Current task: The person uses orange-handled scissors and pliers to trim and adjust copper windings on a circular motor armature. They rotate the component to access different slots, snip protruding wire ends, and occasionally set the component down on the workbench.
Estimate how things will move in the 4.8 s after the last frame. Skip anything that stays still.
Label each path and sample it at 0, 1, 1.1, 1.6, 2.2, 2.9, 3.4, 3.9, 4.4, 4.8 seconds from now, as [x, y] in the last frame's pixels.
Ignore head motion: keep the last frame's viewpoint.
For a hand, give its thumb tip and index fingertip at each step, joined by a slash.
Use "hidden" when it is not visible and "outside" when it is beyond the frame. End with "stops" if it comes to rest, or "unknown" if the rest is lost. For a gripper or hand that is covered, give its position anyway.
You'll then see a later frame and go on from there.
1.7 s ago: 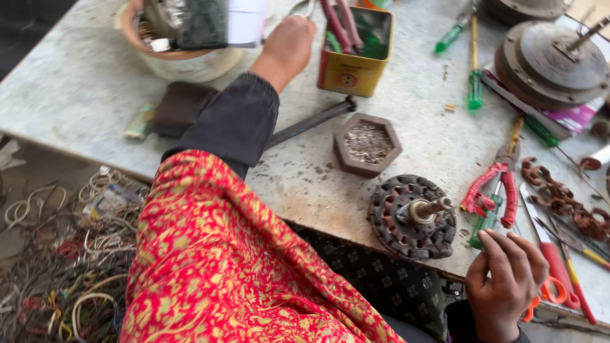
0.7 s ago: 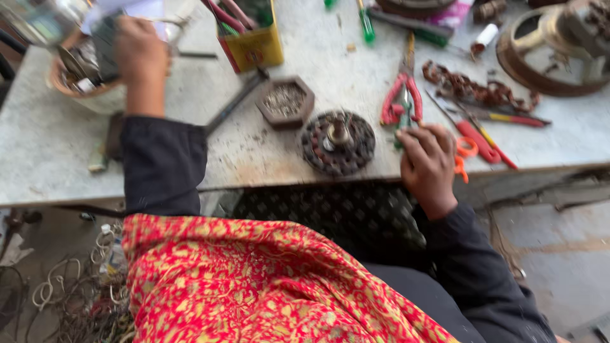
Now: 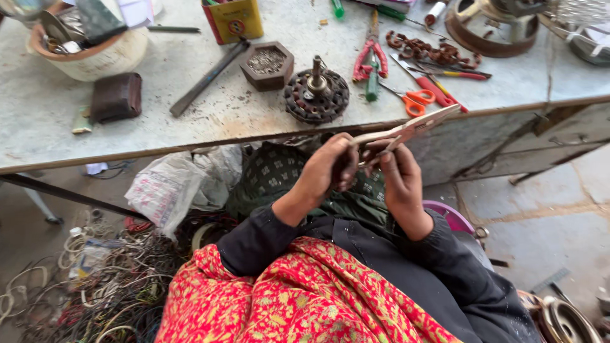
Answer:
silver long-nose pliers: [405, 131] [281, 125] [262, 115] [270, 112] [277, 111] [312, 141] [338, 158] [348, 162] [365, 150] [376, 130]
orange-handled scissors: [413, 99] [417, 111] [416, 112] [399, 44] outside stops
round motor armature with shaft: [316, 95] [316, 95] [316, 95] [316, 95] [316, 95] [316, 95] [316, 95] [316, 95] [316, 95] [331, 87]
left hand: [345, 136]/[356, 150] [273, 112]/[288, 117] [251, 100]/[267, 103] [263, 100]/[279, 106] [272, 103]/[286, 107] [301, 125]/[320, 139] [329, 144]/[347, 149] [344, 148]/[357, 151] [325, 127]/[324, 106] [351, 78]/[329, 58]
right hand: [386, 153]/[372, 145] [405, 129]/[412, 109] [409, 131]/[411, 115] [416, 42]/[414, 36] [328, 3]/outside [380, 162]/[350, 149] [364, 180]/[351, 171] [373, 172]/[347, 179] [382, 163]/[367, 159] [390, 142]/[378, 139]

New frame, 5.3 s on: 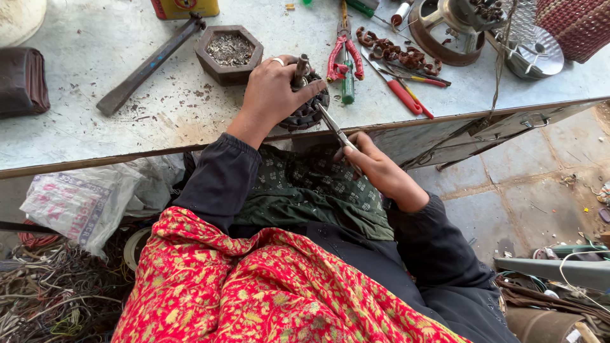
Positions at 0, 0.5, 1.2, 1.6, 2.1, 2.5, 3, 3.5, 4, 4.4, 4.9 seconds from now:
silver long-nose pliers: [340, 136] [331, 142] [334, 136] [440, 83] [424, 63] [436, 60] [455, 69] [464, 81] stops
round motor armature with shaft: [299, 97] [297, 97] [297, 94] [292, 93] [292, 86] [296, 85] [306, 84] [310, 83] [305, 83] [301, 84] [293, 88]
red-handled knife: [396, 88] [396, 88] [396, 88] [396, 88] [396, 88] [396, 88] [396, 88] [396, 88] [391, 88] [393, 88] [392, 72]
red and yellow handled snips: [410, 81] [410, 81] [410, 81] [410, 81] [410, 81] [410, 81] [410, 81] [410, 81] [410, 81] [398, 78] [404, 89]
left hand: [324, 87]/[304, 80] [313, 85]/[306, 81] [306, 78]/[307, 72] [304, 76]/[306, 67] [301, 77]/[304, 65] [300, 76]/[302, 65] [301, 78]/[304, 65] [302, 78]/[304, 66] [301, 79]/[302, 67] stops
right hand: [347, 147]/[341, 147] [338, 154]/[327, 159] [331, 144]/[331, 146] [432, 96]/[419, 98] [425, 70]/[428, 69] [445, 67]/[439, 70] [457, 69]/[458, 65] [449, 92]/[469, 85] [389, 110]/[409, 81] [395, 114]/[406, 79] [394, 83]/[409, 63]

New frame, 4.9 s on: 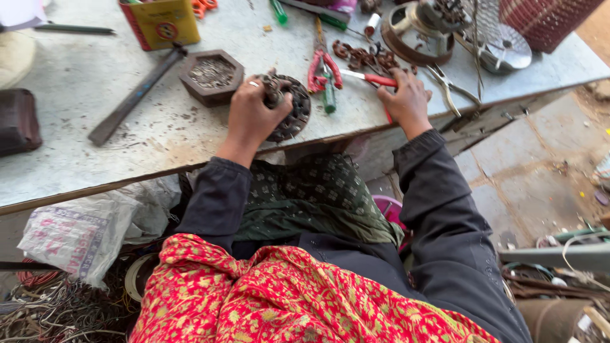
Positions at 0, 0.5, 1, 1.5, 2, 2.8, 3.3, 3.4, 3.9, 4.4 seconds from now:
silver long-nose pliers: [446, 86] [446, 86] [446, 86] [446, 86] [446, 86] [446, 86] [446, 86] [446, 86] [442, 87] [434, 98]
red-handled knife: [374, 79] [383, 32] [225, 52] stops
red and yellow handled snips: [386, 95] [385, 59] [238, 42] stops
red-handled pliers: [322, 61] [322, 61] [322, 61] [317, 70] [290, 34] [290, 39] stops
green-handled screwdriver: [329, 94] [329, 94] [332, 108] [335, 121] [323, 102] [303, 67] stops
thin dark metal rod tool: [392, 82] [392, 82] [392, 82] [392, 82] [392, 82] [358, 58] [285, 33] [272, 29] [214, 9] [214, 9]
right hand: [377, 88]/[391, 68] [388, 43]/[386, 32] [283, 36]/[294, 7] [317, 105]/[317, 71] [288, 66]/[282, 36] [367, 69]/[371, 65] outside [216, 7]/outside [436, 102]/[453, 91] [430, 112]/[445, 105]

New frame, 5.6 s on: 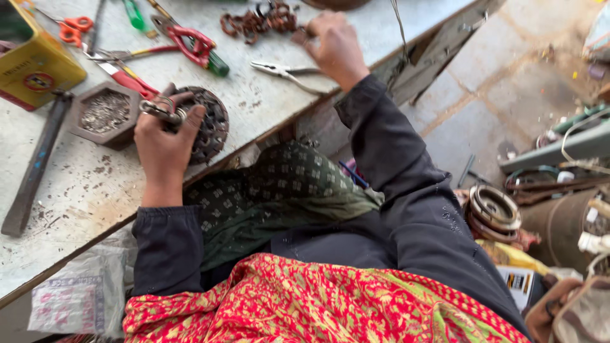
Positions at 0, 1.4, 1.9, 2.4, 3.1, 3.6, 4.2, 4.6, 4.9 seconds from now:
silver long-nose pliers: [284, 71] [284, 71] [297, 70] [315, 90] [269, 155] [281, 154] [277, 155] [275, 152] [273, 140]
round motor armature with shaft: [189, 125] [188, 125] [199, 117] [201, 118] [211, 116] [214, 114] stops
bunch of copper coil scraps: [264, 23] [236, 20] [238, 33] stops
left hand: [204, 105]/[187, 93] [200, 106]/[186, 95] [209, 101]/[194, 91] [204, 105]/[194, 85] [221, 107]/[198, 92] [228, 111]/[205, 94] [231, 112]/[209, 96] [240, 119]/[205, 86] [231, 109]/[206, 96]
right hand: [294, 42]/[311, 33] [284, 30]/[267, 14] [320, 76]/[314, 62] [326, 95]/[331, 94] [292, 165]/[277, 160] [296, 162]/[288, 165] [285, 164]/[275, 163] [272, 172]/[280, 160] [272, 151]/[282, 146]

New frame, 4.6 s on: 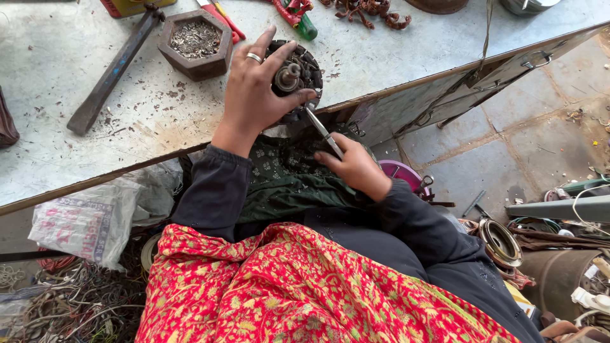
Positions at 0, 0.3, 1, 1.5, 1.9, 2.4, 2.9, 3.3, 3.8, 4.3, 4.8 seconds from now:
silver long-nose pliers: [327, 137] [328, 125] [319, 131] [316, 127] [327, 115] [383, 38] [368, 38] [358, 55] [325, 135] [298, 192] [325, 135]
round motor armature with shaft: [289, 81] [288, 83] [281, 81] [280, 76] [279, 75] [276, 70] [273, 69] [274, 72] [280, 77] [276, 71] [277, 72]
left hand: [312, 93]/[290, 51] [305, 82]/[284, 62] [295, 81]/[280, 59] [292, 71]/[275, 56] [292, 72]/[275, 59] [290, 67]/[267, 48] [287, 61]/[261, 40] [281, 61]/[265, 41] [293, 75]/[272, 48] [287, 70]/[272, 48] [291, 75]/[276, 45]
right hand: [319, 155]/[329, 146] [324, 135]/[336, 133] [316, 143]/[322, 143] [315, 146]/[312, 154] [319, 128]/[320, 129] [375, 50]/[367, 49] [365, 44]/[360, 50] [361, 73]/[339, 73] [327, 148]/[317, 144] [313, 218]/[283, 202] [325, 156]/[317, 130]

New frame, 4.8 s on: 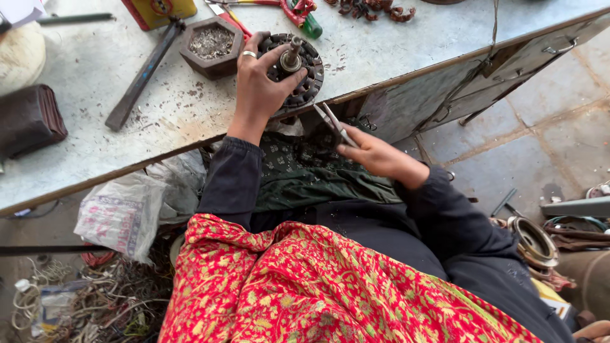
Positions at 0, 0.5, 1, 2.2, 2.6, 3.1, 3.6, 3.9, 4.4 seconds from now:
silver long-nose pliers: [337, 130] [336, 118] [331, 116] [322, 116] [322, 122] [328, 110] [327, 114] [360, 86] [368, 33]
small dark coil piece: hidden hidden hidden hidden hidden [305, 88] [303, 95] [350, 60] [348, 50]
left hand: [303, 73]/[287, 47] [305, 75]/[292, 47] [305, 74]/[291, 46] [302, 72]/[281, 32] [301, 75]/[289, 38] [298, 71]/[282, 39] [300, 68]/[282, 45] [297, 64]/[273, 42] [296, 63]/[269, 40]
right hand: [337, 148]/[330, 125] [336, 136]/[331, 110] [325, 129]/[324, 115] [324, 128]/[327, 122] [327, 135]/[322, 150] [330, 119]/[333, 111] [330, 122]/[333, 113] [351, 100]/[355, 107] [367, 32]/[356, 42]

